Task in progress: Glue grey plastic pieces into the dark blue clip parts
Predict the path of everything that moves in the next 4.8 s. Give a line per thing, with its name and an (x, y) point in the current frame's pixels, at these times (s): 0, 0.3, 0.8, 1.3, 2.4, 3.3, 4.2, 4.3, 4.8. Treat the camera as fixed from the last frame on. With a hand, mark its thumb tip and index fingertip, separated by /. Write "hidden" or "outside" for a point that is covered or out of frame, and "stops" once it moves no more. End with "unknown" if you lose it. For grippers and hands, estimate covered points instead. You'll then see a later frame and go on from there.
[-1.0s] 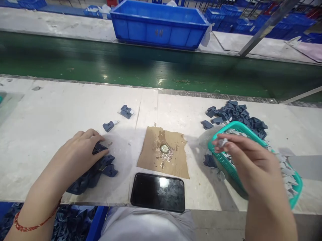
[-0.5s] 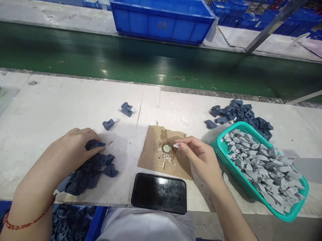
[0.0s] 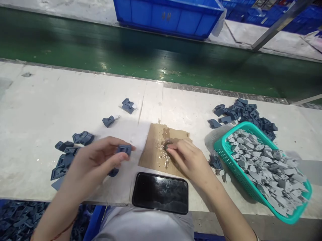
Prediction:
dark blue clip part: (124, 151) (147, 161) (151, 161) (157, 161) (159, 168) (134, 154) (93, 119) stops
small grey plastic piece: (174, 146) (171, 147) (173, 151) (170, 160) (168, 166) (147, 150) (102, 114) stops
dark blue clip part: hidden hidden hidden hidden hidden hidden (103, 158) (103, 157) (114, 154)
small grey plastic piece: hidden hidden hidden hidden hidden hidden (233, 139) (223, 143) (180, 143)
left hand: (129, 150)/(128, 146) (148, 160)/(152, 156) (155, 158)/(155, 151) (159, 162)/(158, 154) (163, 171)/(167, 171) (146, 158)/(144, 156) (115, 161)/(114, 150) (114, 160)/(113, 153) (116, 154)/(115, 150)
right hand: (169, 150)/(169, 152) (174, 147)/(172, 148) (176, 148)/(173, 149) (172, 159)/(169, 159) (169, 162)/(172, 175) (226, 146)/(220, 155) (230, 139)/(230, 137) (221, 143)/(221, 138) (179, 144)/(177, 140)

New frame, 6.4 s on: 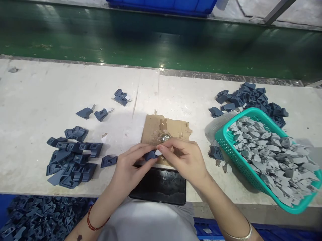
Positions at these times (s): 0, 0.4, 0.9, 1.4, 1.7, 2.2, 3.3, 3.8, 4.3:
dark blue clip part: (150, 155) (151, 156) (154, 159) (156, 169) (156, 186) (155, 182) (53, 119) stops
small grey plastic piece: (158, 153) (158, 154) (160, 156) (162, 165) (165, 173) (162, 165) (66, 115) stops
dark blue clip part: hidden hidden hidden hidden hidden hidden hidden (68, 133) (94, 152)
small grey plastic piece: hidden hidden hidden hidden hidden hidden hidden (231, 130) (203, 134)
left hand: (156, 157)/(160, 150) (155, 158)/(160, 150) (154, 162)/(159, 159) (160, 172)/(159, 175) (164, 172)/(165, 195) (166, 169)/(160, 187) (71, 130)/(73, 129) (79, 131)/(76, 132) (105, 155)/(107, 150)
right hand: (158, 146)/(159, 155) (158, 147)/(161, 159) (160, 148)/(167, 165) (163, 154)/(170, 177) (168, 162)/(171, 180) (165, 153)/(172, 178) (227, 136)/(224, 138) (229, 133)/(231, 133) (205, 134)/(198, 128)

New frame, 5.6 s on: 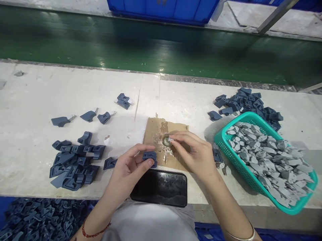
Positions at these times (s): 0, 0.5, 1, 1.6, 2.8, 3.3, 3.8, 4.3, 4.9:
dark blue clip part: (149, 158) (151, 155) (161, 161) (156, 157) (155, 172) (155, 174) (49, 124) hidden hidden
small grey plastic piece: (171, 139) (177, 139) (177, 148) (168, 152) (167, 168) (165, 170) (63, 117) hidden hidden
dark blue clip part: (86, 139) (86, 139) (86, 139) (86, 139) (86, 139) (86, 139) (86, 139) (85, 139) (92, 135)
left hand: (153, 157)/(155, 150) (155, 154)/(153, 145) (163, 163)/(165, 157) (159, 159)/(162, 155) (162, 174)/(156, 184) (166, 176)/(160, 186) (67, 125)/(63, 120) (83, 135)/(79, 131) (94, 134)/(94, 125)
right hand: (173, 141)/(168, 141) (178, 139)/(177, 132) (178, 148)/(178, 143) (168, 154)/(168, 150) (166, 166)/(171, 177) (165, 169)/(170, 182) (236, 137)/(236, 136) (228, 140)/(228, 139) (244, 132)/(242, 133)

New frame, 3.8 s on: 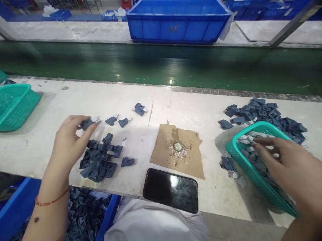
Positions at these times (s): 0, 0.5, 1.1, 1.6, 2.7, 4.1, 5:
dark blue clip part: (87, 124) hidden hidden (92, 130) stops
dark blue clip part: (108, 139) (109, 138) (117, 134) (162, 156) (166, 153) stops
small grey plastic piece: hidden hidden (256, 143) (194, 141) hidden (186, 148) (179, 150)
left hand: (98, 126)/(95, 122) (108, 135)/(104, 131) (119, 133)/(118, 127) (166, 156)/(164, 153) (167, 152)/(168, 148) (167, 153)/(168, 146) (169, 152)/(170, 151)
right hand: (250, 146)/(250, 146) (243, 150)/(242, 149) (255, 140)/(255, 141) (194, 140)/(190, 137) (180, 146)/(177, 149) (188, 146)/(186, 145) (182, 154)/(181, 153)

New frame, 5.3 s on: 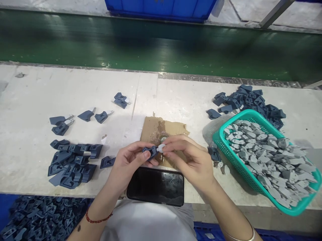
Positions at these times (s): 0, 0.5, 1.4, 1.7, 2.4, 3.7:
dark blue clip part: (149, 152) (150, 153) (149, 160) (150, 165) (149, 173) (30, 139)
small grey plastic piece: (160, 148) (160, 149) (161, 157) (162, 162) (159, 171) (40, 130)
left hand: (152, 151)/(154, 149) (157, 155)/(157, 151) (158, 161)/(157, 162) (159, 165)/(159, 168) (157, 178)/(152, 179) (46, 138)/(44, 137)
right hand: (166, 151)/(162, 154) (166, 152)/(160, 155) (160, 157)/(167, 170) (161, 159)/(172, 175) (158, 165)/(167, 180) (236, 137)/(239, 135)

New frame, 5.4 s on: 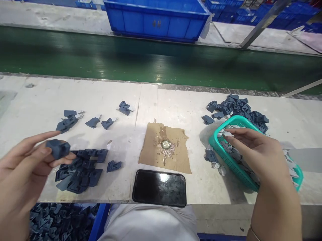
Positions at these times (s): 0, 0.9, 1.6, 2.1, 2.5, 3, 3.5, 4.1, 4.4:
dark blue clip part: (58, 149) (146, 152) (149, 153) (154, 151) (155, 149) (156, 149) (158, 151) (152, 150) (154, 156)
small grey plastic piece: (227, 135) hidden (172, 140) (174, 139) (173, 142) (169, 146) (165, 146) (174, 142) (176, 148)
left hand: (56, 142)/(59, 135) (149, 154)/(151, 145) (152, 150)/(154, 147) (156, 151)/(155, 143) (155, 145)/(155, 143) (157, 146)/(156, 143) (160, 146)/(160, 147) (157, 150)/(160, 144) (160, 157)/(167, 157)
right hand: (224, 136)/(225, 135) (166, 142)/(168, 145) (172, 139)/(169, 138) (175, 139)/(174, 141) (172, 145)/(173, 142) (170, 150)/(171, 147) (171, 148)/(168, 153) (174, 142)/(173, 140) (174, 146)/(175, 145)

